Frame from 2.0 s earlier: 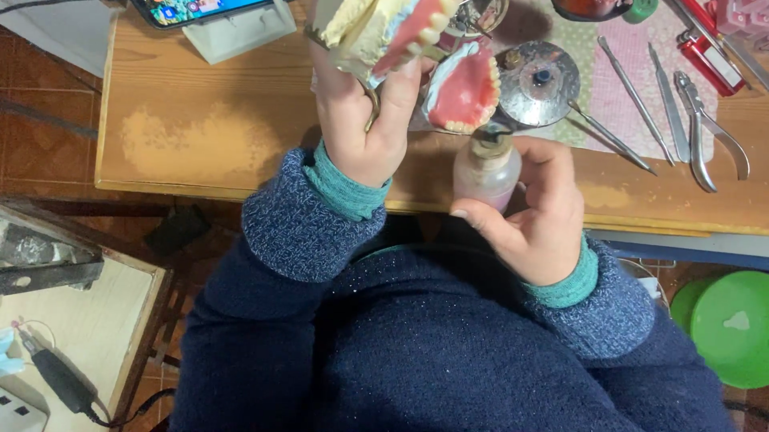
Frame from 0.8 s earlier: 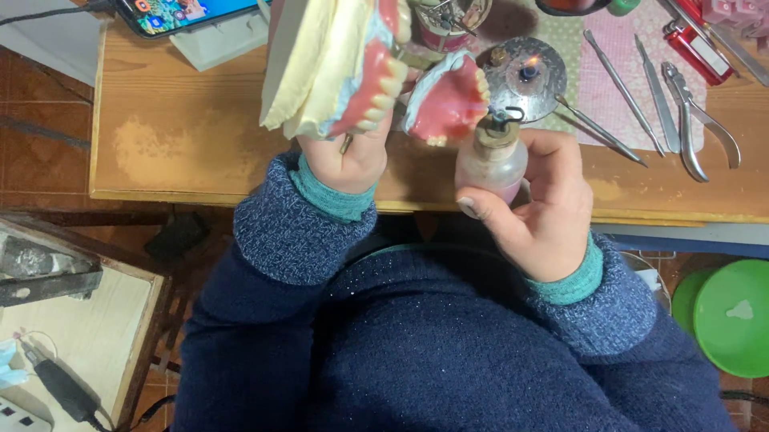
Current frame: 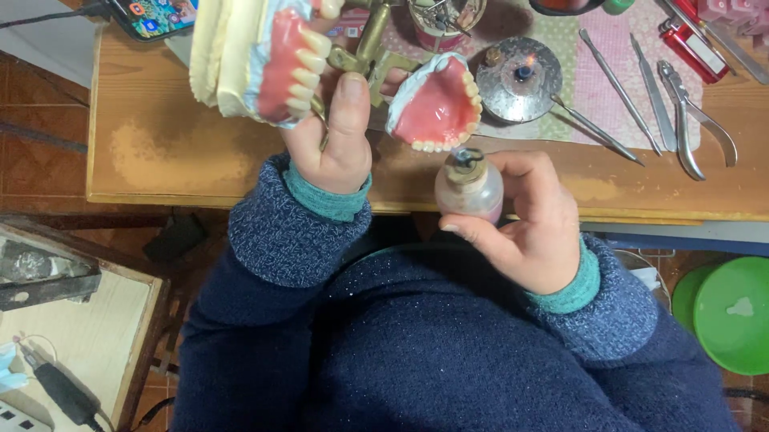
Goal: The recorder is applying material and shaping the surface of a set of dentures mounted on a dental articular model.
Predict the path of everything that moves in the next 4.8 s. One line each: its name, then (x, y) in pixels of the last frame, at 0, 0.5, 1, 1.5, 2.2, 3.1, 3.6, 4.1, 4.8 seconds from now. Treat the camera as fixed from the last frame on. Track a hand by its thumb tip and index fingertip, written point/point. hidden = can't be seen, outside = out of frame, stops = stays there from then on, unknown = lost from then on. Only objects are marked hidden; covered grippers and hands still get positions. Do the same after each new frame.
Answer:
brass articulator with dentures: (367, 66) (362, 63) (363, 57) (366, 45) (363, 45) (382, 65) (377, 72) (379, 75) (358, 54)
plastic alcohol torch bottle: (469, 190) (478, 188) (486, 185) (483, 177) (477, 165) (471, 157) (461, 174) (454, 171) (439, 183)
left hand: (355, 85)/(303, 25) (346, 81)/(301, 19) (346, 70)/(314, 6) (357, 45)/outside (365, 37)/outside (377, 44)/(373, 3) (357, 42)/outside (352, 34)/outside (315, 18)/outside
right hand: (449, 221)/(490, 163) (459, 221)/(499, 162) (466, 215)/(506, 161) (463, 209)/(501, 153) (456, 197)/(493, 139) (453, 195)/(484, 131) (446, 215)/(471, 148) (440, 216)/(467, 143) (419, 226)/(449, 154)

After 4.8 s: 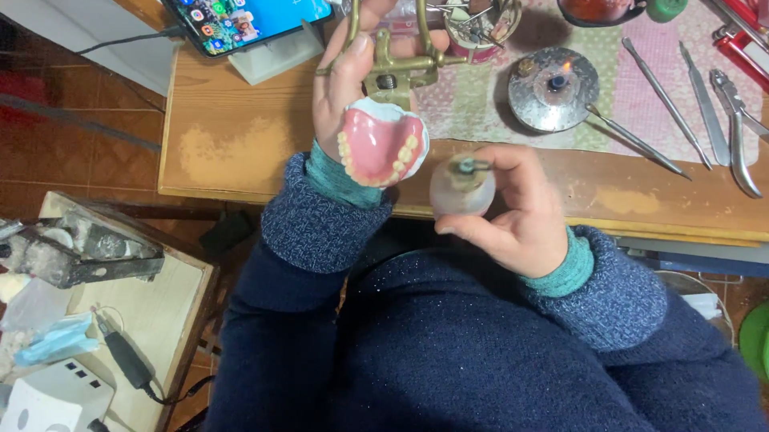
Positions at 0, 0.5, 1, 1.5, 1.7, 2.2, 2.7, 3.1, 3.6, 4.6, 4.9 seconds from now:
brass articulator with dentures: (390, 67) (381, 54) (382, 57) (377, 64) (377, 66) (392, 83) (393, 91) (389, 92) (379, 95) (367, 97) (360, 72)
plastic alcohol torch bottle: (463, 188) (439, 190) (463, 160) (494, 150) (504, 155) (462, 176) (475, 176) (480, 189) (453, 211) (493, 191) (489, 193)
left hand: (354, 37)/outside (346, 30)/outside (349, 34)/(390, 2) (341, 33)/outside (349, 31)/(376, 19) (398, 54)/(404, 45) (397, 60)/(406, 54) (385, 63)/(395, 50) (383, 70)/(387, 61) (338, 86)/(358, 67) (332, 63)/(332, 46)
right hand: (442, 228)/(473, 161) (420, 220)/(458, 159) (436, 192)/(483, 133) (471, 191)/(519, 131) (484, 190)/(531, 128) (456, 210)/(481, 143) (468, 212)/(494, 150) (471, 228)/(494, 165) (451, 245)/(473, 181) (484, 230)/(519, 169) (480, 233)/(515, 167)

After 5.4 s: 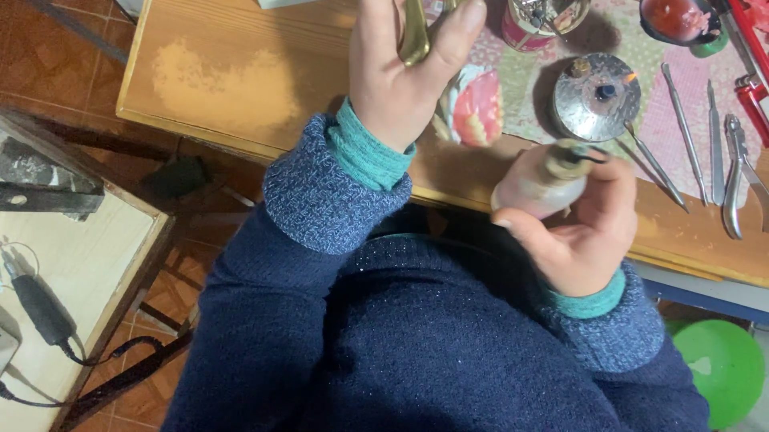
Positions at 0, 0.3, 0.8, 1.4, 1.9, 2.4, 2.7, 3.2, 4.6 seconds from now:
brass articulator with dentures: (439, 42) (432, 43) (433, 52) (431, 47) (443, 34) (466, 51) (463, 61) (478, 68) (485, 81)
plastic alcohol torch bottle: (541, 182) (506, 171) (521, 158) outside outside outside outside outside outside
metal wax spatula: (657, 168) (657, 168) (657, 168) (657, 168) (657, 168) (647, 171) (647, 170) (673, 178) (690, 151)
left hand: (473, 16)/outside (483, 15)/outside (485, 19)/outside (464, 33)/outside (463, 35)/outside (491, 60)/outside (481, 76)/(461, 13) (498, 83)/(505, 20) (498, 103)/(507, 5)
right hand: (500, 223)/(571, 165) (464, 200)/(539, 152) (478, 192)/(553, 137) (768, 214)/outside outside (647, 198)/(658, 203) (655, 196)/(660, 200) (649, 171)/(674, 150) (698, 159)/(677, 147)

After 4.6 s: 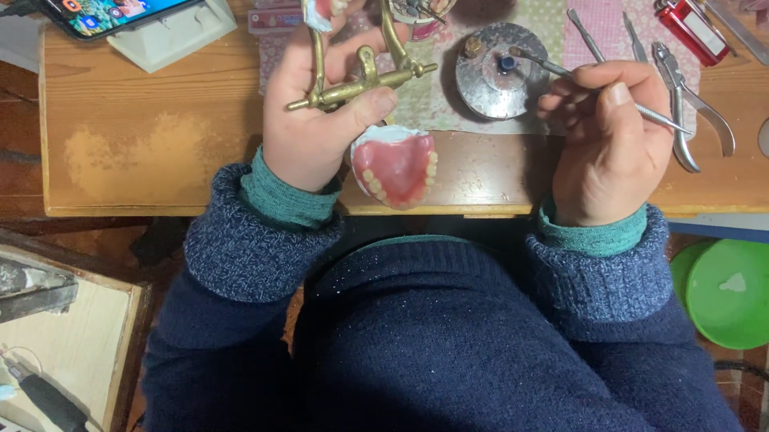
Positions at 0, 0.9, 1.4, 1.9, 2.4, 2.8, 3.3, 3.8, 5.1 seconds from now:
plastic alcohol torch bottle: (764, 138) (764, 138) hidden hidden hidden hidden hidden hidden outside
metal wax spatula: (601, 91) (600, 94) (600, 95) (549, 152) (519, 160) (514, 166) (522, 167) (531, 164) (592, 115)
left hand: (389, 102)/(355, 2) (393, 104)/(360, 11) (395, 104)/(365, 10) (396, 110)/(371, 26) (393, 110)/(358, 14) (394, 113)/(359, 17) (392, 111)/(354, 12) (394, 110)/(352, 12) (373, 80)/(346, 44)
right hand: (616, 94)/(593, 86) (618, 96)/(593, 92) (619, 97)/(594, 91) (572, 154)/(532, 146) (539, 175)/(503, 158) (530, 180)/(497, 162) (542, 178)/(506, 161) (552, 175)/(517, 158) outside

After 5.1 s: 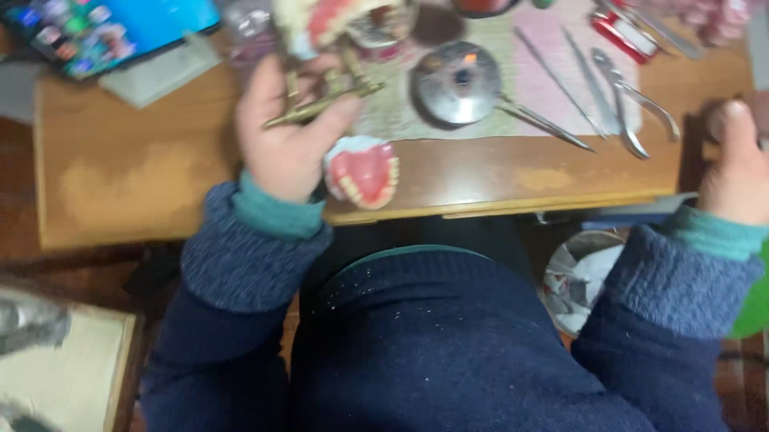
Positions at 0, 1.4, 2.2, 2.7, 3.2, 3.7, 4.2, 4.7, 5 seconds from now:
brass articulator with dentures: (330, 100) (307, 111) (311, 114) (307, 118) (310, 104) (311, 110) (315, 111) (336, 115) (339, 122)
plastic alcohol torch bottle: (735, 120) (468, 174) (455, 175) (421, 197) (748, 108) (716, 120) stops
metal wax spatula: (547, 124) (547, 124) (547, 124) (547, 124) (547, 124) (547, 124) (531, 132) (551, 85) (552, 87)
left hand: (344, 102)/(317, 71) (325, 113)/(281, 52) (338, 103)/(306, 75) (329, 97)/(293, 78) (331, 96)/(319, 86) (341, 89)/(313, 68) (340, 96)/(312, 82) (367, 103)/(334, 89) (363, 110)/(335, 87)
right hand: (723, 121)/(744, 107) (450, 220)/(460, 154) (435, 217)/(459, 151) (404, 240)/(424, 175) (751, 103)/(767, 89) (603, 143)/(614, 144) (535, 140)/(553, 97) (546, 73)/(529, 78) (561, 77)/(532, 82)

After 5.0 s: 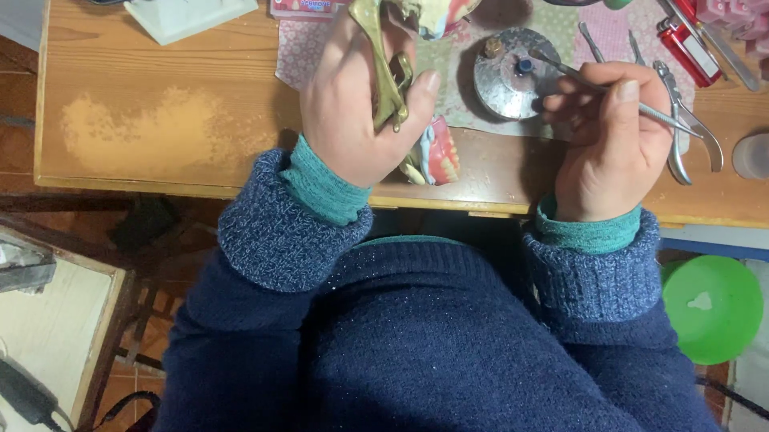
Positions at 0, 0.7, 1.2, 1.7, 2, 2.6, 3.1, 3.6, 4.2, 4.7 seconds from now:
brass articulator with dentures: (394, 90) (395, 94) (396, 94) (395, 95) (396, 94) (395, 98) (396, 110) (392, 112) stops
metal wax spatula: (614, 95) (615, 96) (616, 97) (614, 97) (612, 97) (614, 120) (525, 186) (523, 184) (523, 184) (533, 173)
left hand: (424, 82)/(399, 50) (432, 92)/(404, 69) (432, 93)/(407, 70) (430, 92)/(403, 71) (429, 92)/(403, 73) (423, 95)/(401, 72) (423, 109)/(400, 78) (424, 109)/(400, 81) (421, 113)/(402, 70) (420, 109)/(395, 66)
right hand: (631, 85)/(595, 86) (628, 89)/(598, 85) (630, 90)/(597, 87) (627, 90)/(595, 87) (627, 91)/(595, 88) (618, 100)/(584, 103) (524, 190)/(506, 182) (520, 191)/(504, 180) (524, 190)/(506, 180) (553, 189)/(510, 169)

